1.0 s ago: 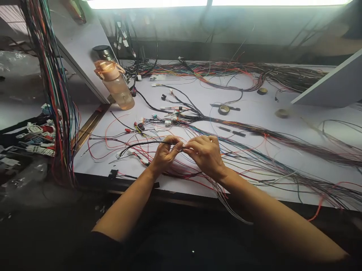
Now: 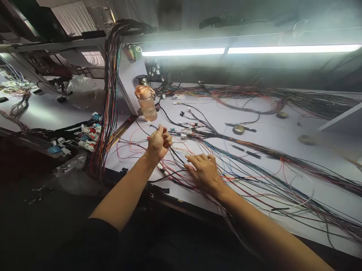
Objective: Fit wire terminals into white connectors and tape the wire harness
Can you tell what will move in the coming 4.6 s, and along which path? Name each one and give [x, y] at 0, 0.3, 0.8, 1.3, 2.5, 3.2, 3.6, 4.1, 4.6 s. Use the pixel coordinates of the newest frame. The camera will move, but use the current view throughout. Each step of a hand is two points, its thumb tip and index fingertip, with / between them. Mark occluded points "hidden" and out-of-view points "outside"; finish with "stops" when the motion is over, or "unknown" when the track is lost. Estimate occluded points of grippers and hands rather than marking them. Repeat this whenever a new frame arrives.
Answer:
partly taped wire harness with red wires and white connectors: [186, 165] [182, 165] [191, 173] [184, 180] [189, 182] [187, 193] [176, 196] [173, 190] [191, 184]
left hand: [181, 124]/[186, 134] [179, 129]/[184, 139] [162, 167]/[170, 165] [194, 189]/[193, 176] [195, 191]/[202, 188] [190, 197]/[195, 190] [185, 196]/[190, 188] [178, 196]/[183, 184] [196, 194]/[205, 189]
right hand: [207, 168]/[206, 164] [203, 169]/[205, 172] [218, 176]/[215, 170] [215, 182]/[215, 183] [220, 201]/[215, 190] [223, 202]/[221, 201] [207, 202]/[202, 197] [198, 170]/[196, 169] [222, 198]/[217, 196]

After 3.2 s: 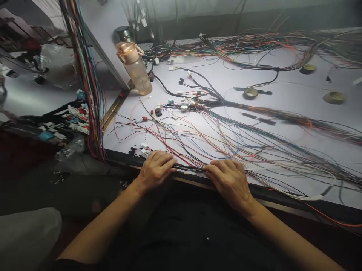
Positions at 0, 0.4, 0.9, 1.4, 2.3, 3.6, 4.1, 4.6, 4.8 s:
partly taped wire harness with red wires and white connectors: [189, 169] [178, 172] [175, 167] [194, 160] [190, 163] [203, 151] [227, 147] [216, 143] [213, 148]
left hand: [194, 172]/[198, 165] [189, 172]/[193, 164] [181, 172]/[185, 160] [200, 169]/[208, 164] [210, 158]/[213, 153] [211, 166]/[223, 159] unknown
right hand: [228, 174]/[226, 173] [211, 176]/[206, 171] [200, 145]/[197, 144] [226, 170]/[222, 169] [218, 176]/[210, 167] [229, 174]/[222, 164] [272, 176]/[276, 154] [328, 169]/[332, 153] [333, 169]/[339, 153]

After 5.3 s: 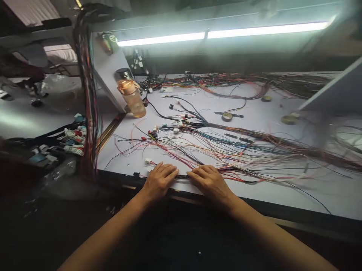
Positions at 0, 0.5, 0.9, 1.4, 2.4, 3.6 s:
partly taped wire harness with red wires and white connectors: [183, 177] [179, 179] [185, 178] [191, 173] [203, 171] [203, 167]
left hand: [194, 183]/[201, 176] [182, 187]/[185, 172] [196, 180]/[201, 178] [199, 181]/[203, 173] [238, 165]/[233, 164] [233, 162]/[232, 162]
right hand: [213, 183]/[209, 178] [213, 181]/[208, 179] [214, 180]/[212, 178] [224, 171]/[218, 168] [211, 124]/[207, 121] [211, 118]/[211, 116]

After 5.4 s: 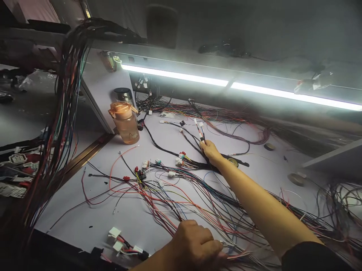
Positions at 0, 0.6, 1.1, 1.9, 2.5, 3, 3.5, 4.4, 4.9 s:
partly taped wire harness with red wires and white connectors: [198, 254] [198, 254] [199, 261] [196, 263] [186, 261] [182, 265] [178, 268] [195, 270] outside
branched black taped wire harness: [214, 166] [213, 167] [216, 169] [213, 170] [204, 171] [207, 164] [209, 167] stops
left hand: [245, 260]/[237, 253] [244, 257]/[237, 254] [249, 269]/[238, 258] outside/[234, 262] outside unknown
right hand: [221, 146]/[221, 149] [217, 141]/[218, 150] [216, 152]/[218, 151] [217, 154]/[219, 146] [228, 215]/[223, 208] [217, 144]/[219, 142] [211, 144]/[214, 142] [215, 132]/[213, 132] [219, 131]/[219, 133]

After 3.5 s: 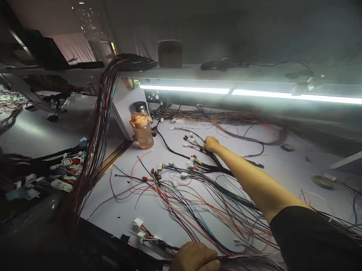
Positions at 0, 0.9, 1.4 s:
partly taped wire harness with red wires and white connectors: [195, 256] [211, 258] [208, 261]
left hand: outside/[237, 266] outside/[240, 270] outside
right hand: [222, 147]/[224, 145] [223, 135]/[222, 135] [228, 135]/[228, 136]

